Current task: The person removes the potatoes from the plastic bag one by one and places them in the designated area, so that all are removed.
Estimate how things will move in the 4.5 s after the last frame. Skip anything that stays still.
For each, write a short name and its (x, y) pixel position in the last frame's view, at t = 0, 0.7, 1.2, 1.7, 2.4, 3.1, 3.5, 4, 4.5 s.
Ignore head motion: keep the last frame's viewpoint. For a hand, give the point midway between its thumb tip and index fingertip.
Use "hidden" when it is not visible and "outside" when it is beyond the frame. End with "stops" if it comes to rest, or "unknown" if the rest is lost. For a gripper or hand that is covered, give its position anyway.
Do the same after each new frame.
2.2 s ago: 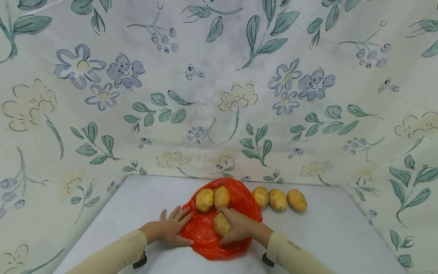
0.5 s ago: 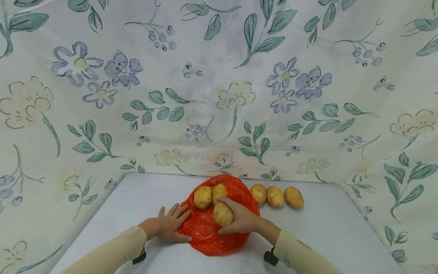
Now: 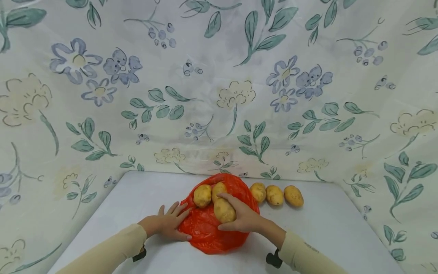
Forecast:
large yellow-brown potato: (224, 211) (247, 209) (253, 209) (259, 210) (262, 215) (264, 218) stops
right hand: (206, 207) (228, 207) (234, 205) (241, 206) (245, 212) (247, 216) stops

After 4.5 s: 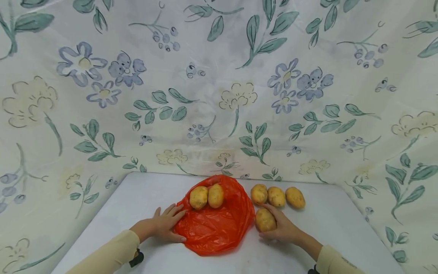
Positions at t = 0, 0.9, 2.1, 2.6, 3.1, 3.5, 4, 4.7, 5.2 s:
right hand: (248, 216) (256, 207) (286, 200) (292, 198) (291, 196) (283, 191) (257, 184) unknown

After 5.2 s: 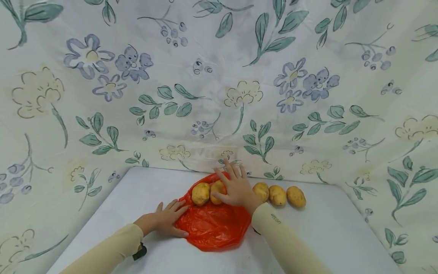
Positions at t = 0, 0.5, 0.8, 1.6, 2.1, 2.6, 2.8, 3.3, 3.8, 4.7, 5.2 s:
right hand: (204, 179) (199, 184) (200, 188) (201, 187) (203, 188) (203, 191) (204, 193) (205, 195) stops

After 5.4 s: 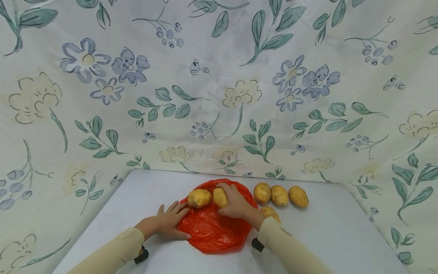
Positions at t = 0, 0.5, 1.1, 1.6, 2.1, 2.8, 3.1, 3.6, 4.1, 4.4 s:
yellow oval potato: (220, 198) (233, 195) (251, 190) (256, 189) (268, 193) (287, 201) (290, 206) (290, 213) (289, 217) (289, 217)
right hand: (206, 197) (218, 195) (235, 190) (237, 188) (249, 191) (268, 199) (272, 205) (273, 212) stops

